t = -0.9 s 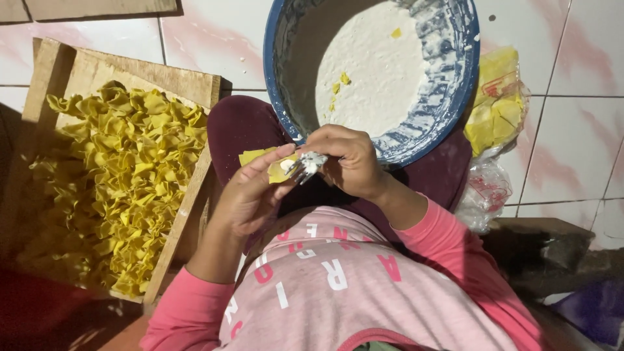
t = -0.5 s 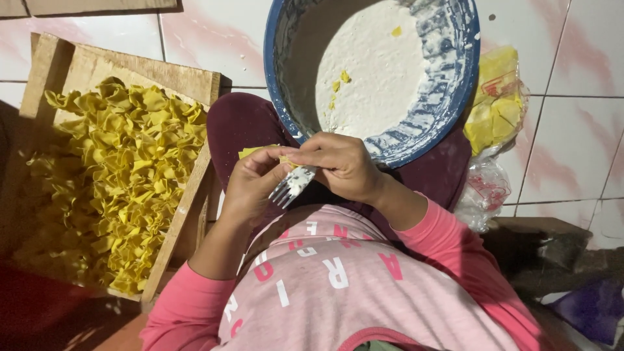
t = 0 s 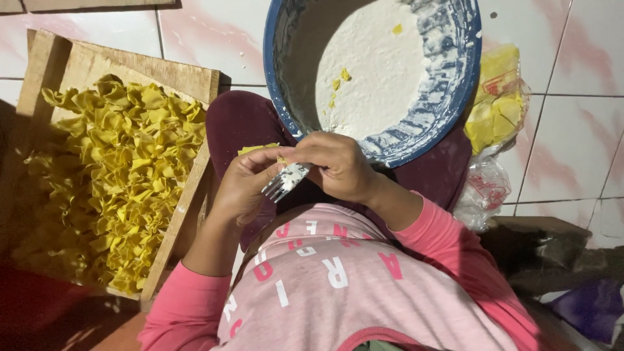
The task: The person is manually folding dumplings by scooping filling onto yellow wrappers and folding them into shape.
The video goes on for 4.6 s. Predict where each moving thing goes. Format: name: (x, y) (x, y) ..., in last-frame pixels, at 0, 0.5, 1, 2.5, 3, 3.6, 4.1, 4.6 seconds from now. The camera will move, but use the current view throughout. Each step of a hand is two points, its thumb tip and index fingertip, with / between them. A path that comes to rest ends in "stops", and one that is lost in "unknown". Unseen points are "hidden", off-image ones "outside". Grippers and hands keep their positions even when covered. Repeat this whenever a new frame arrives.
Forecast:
metal fork: (297, 173) (326, 141) (292, 152) (283, 122) (339, 104) (351, 132) (335, 134) (307, 143)
yellow dumpling wrapper: (284, 160) (297, 160) hidden hidden hidden hidden hidden hidden
yellow dumpling wrapper: hidden hidden (243, 159) (243, 159) (256, 154) (249, 153) (261, 139) (269, 138)
left hand: (286, 166)/(288, 151) (289, 163)/(287, 147) (285, 167)/(289, 148) (243, 148)/(243, 147) (262, 170)/(266, 169) (231, 154)/(239, 146) (245, 139)/(257, 142) (241, 135)/(259, 131)
right hand: (294, 159)/(284, 159) (311, 152)/(310, 156) (295, 152)/(289, 145) (288, 133)/(289, 108) (352, 111)/(342, 107) (368, 132)/(360, 129) (355, 142)/(346, 136) (326, 149)/(320, 141)

